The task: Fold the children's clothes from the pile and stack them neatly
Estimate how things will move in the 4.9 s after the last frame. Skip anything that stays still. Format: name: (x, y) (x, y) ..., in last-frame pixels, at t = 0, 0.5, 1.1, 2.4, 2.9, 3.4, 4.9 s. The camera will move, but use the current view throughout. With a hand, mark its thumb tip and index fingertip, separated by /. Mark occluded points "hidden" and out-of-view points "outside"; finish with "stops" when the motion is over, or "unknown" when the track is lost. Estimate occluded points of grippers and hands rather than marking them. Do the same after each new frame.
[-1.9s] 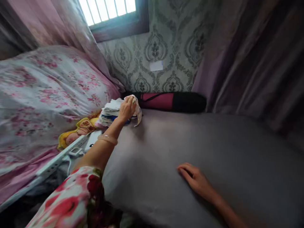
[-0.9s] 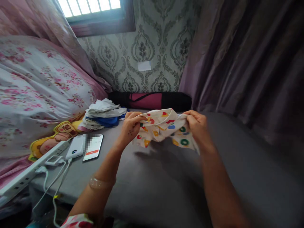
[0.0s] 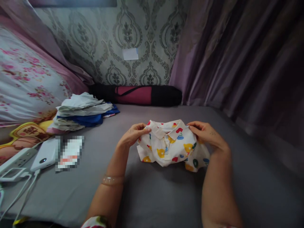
white children's shirt with colorful letter print: (169, 145) (167, 144) (165, 138) (150, 91) (155, 104) (160, 104) (151, 167)
left hand: (152, 129)/(149, 131) (152, 125)/(152, 126) (146, 118)/(147, 118) (112, 55)/(116, 62) (123, 64)/(127, 65) (121, 57)/(126, 56) (136, 124)/(139, 123)
right hand: (187, 128)/(185, 128) (179, 129)/(180, 131) (182, 120)/(181, 121) (188, 50)/(186, 53) (189, 65)/(188, 70) (207, 60)/(201, 63) (171, 126)/(171, 127)

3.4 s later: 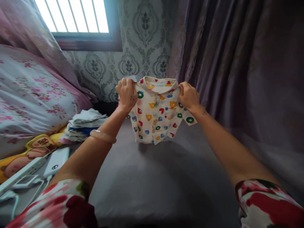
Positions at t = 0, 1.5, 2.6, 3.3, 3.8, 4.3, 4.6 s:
white children's shirt with colorful letter print: (156, 112) (151, 168) (152, 157) (153, 155) stops
left hand: (132, 85)/(135, 84) (137, 132)/(139, 131) (142, 124)/(141, 128) (145, 125)/(144, 126) (136, 126)/(132, 129) (127, 128)/(124, 129) (125, 129)/(125, 129)
right hand: (180, 86)/(178, 87) (166, 132)/(166, 133) (162, 126)/(161, 128) (159, 125)/(160, 126) (171, 128)/(174, 130) unknown

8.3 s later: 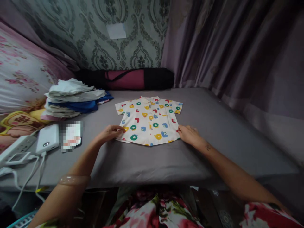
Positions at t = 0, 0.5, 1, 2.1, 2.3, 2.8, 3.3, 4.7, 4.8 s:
left hand: (125, 132)/(125, 131) (128, 116)/(129, 114) (126, 118)/(128, 114) (139, 114)/(137, 110) (138, 117)/(136, 115) (134, 131)/(134, 128) (119, 130)/(119, 126) (122, 129)/(122, 126) (122, 129)/(122, 126)
right hand: (179, 130)/(179, 132) (157, 120)/(157, 115) (164, 118)/(164, 113) (155, 115)/(155, 110) (155, 120)/(156, 114) (155, 142)/(153, 132) (152, 154)/(147, 154) (147, 132)/(145, 129) (147, 132)/(145, 130)

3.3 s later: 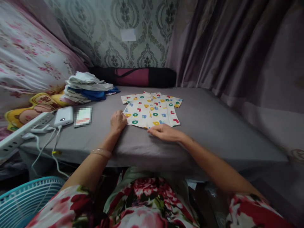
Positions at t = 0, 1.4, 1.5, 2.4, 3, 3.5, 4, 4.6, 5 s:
left hand: (123, 115)/(124, 112) (126, 115)/(126, 113) (126, 115)/(126, 113) (127, 115)/(127, 115) (124, 116)/(126, 114) (125, 116)/(126, 116) (125, 115)/(126, 115) (125, 115)/(126, 115) (130, 113)/(130, 111)
right hand: (151, 131)/(147, 133) (148, 118)/(146, 117) (148, 118)/(146, 117) (149, 121)/(147, 119) (143, 126)/(141, 120) (143, 126)/(141, 121) (143, 126)/(141, 121) (145, 122)/(143, 120) (143, 123)/(139, 118)

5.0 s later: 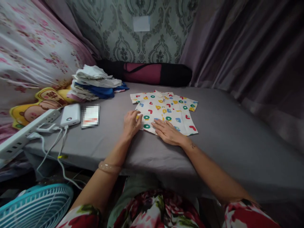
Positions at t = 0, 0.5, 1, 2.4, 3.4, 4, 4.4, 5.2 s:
white children's shirt with colorful letter print: (164, 112) (158, 113) (158, 113) (161, 113) (165, 115) (162, 114) (163, 114) (158, 109)
left hand: (141, 117)/(141, 114) (152, 129)/(150, 121) (150, 129)/(147, 121) (199, 106)/(195, 106) (185, 92)/(184, 91) (167, 94)/(166, 95) (167, 99)/(168, 92) (179, 133)/(183, 127)
right hand: (156, 130)/(151, 123) (176, 120)/(176, 115) (178, 123)/(180, 118) (196, 125)/(196, 127) (189, 126)/(189, 125) (184, 131)/(178, 128) (184, 124)/(181, 128) (170, 100)/(173, 98)

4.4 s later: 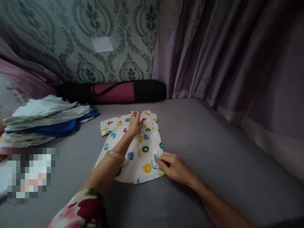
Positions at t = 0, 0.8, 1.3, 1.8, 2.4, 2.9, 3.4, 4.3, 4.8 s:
white children's shirt with colorful letter print: (135, 147) (129, 143) stops
left hand: (142, 122)/(143, 114) (157, 170)/(161, 159) (155, 172)/(160, 162) (151, 169)/(156, 161) (145, 166)/(151, 159) (145, 165)/(149, 160) (141, 162)/(146, 157) (137, 157)/(141, 156) (135, 156)/(139, 155)
right hand: (159, 160)/(156, 165) (147, 121)/(150, 116) (146, 118)/(149, 113) (140, 120)/(141, 115) (133, 122)/(132, 118) (144, 119)/(146, 114) (151, 126)/(153, 120) (146, 156)/(151, 143) (146, 148)/(151, 137)

